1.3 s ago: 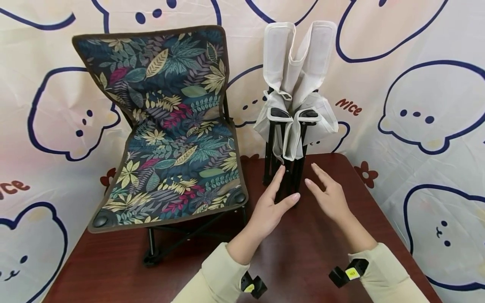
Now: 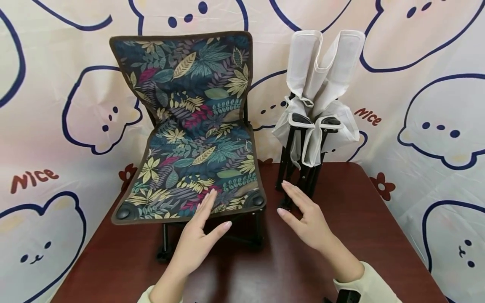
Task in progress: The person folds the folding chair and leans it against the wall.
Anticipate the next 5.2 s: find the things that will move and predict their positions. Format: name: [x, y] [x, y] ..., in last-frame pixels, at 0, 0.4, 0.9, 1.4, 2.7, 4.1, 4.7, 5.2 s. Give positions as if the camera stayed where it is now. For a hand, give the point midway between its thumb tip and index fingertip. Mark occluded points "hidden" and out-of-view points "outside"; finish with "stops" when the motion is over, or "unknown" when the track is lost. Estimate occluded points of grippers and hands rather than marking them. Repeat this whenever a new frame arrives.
left hand: [217, 203] [198, 209] [173, 215] [153, 217] [121, 214] [128, 202] [130, 197] [132, 193]
right hand: [276, 197] [260, 204] [249, 212] [251, 210] [254, 206] [245, 196] [241, 191] unknown

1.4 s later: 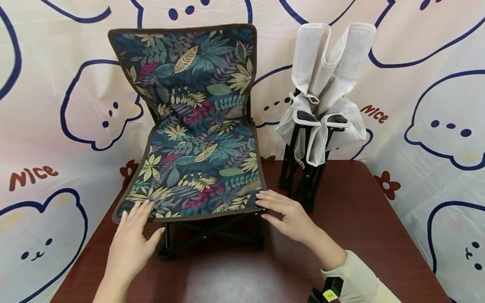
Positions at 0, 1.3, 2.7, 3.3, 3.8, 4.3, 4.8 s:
left hand: [154, 216] [121, 213] [128, 201] [130, 196] [132, 192] [133, 188] [136, 185]
right hand: [254, 211] [257, 207] [248, 196] [244, 191] unknown

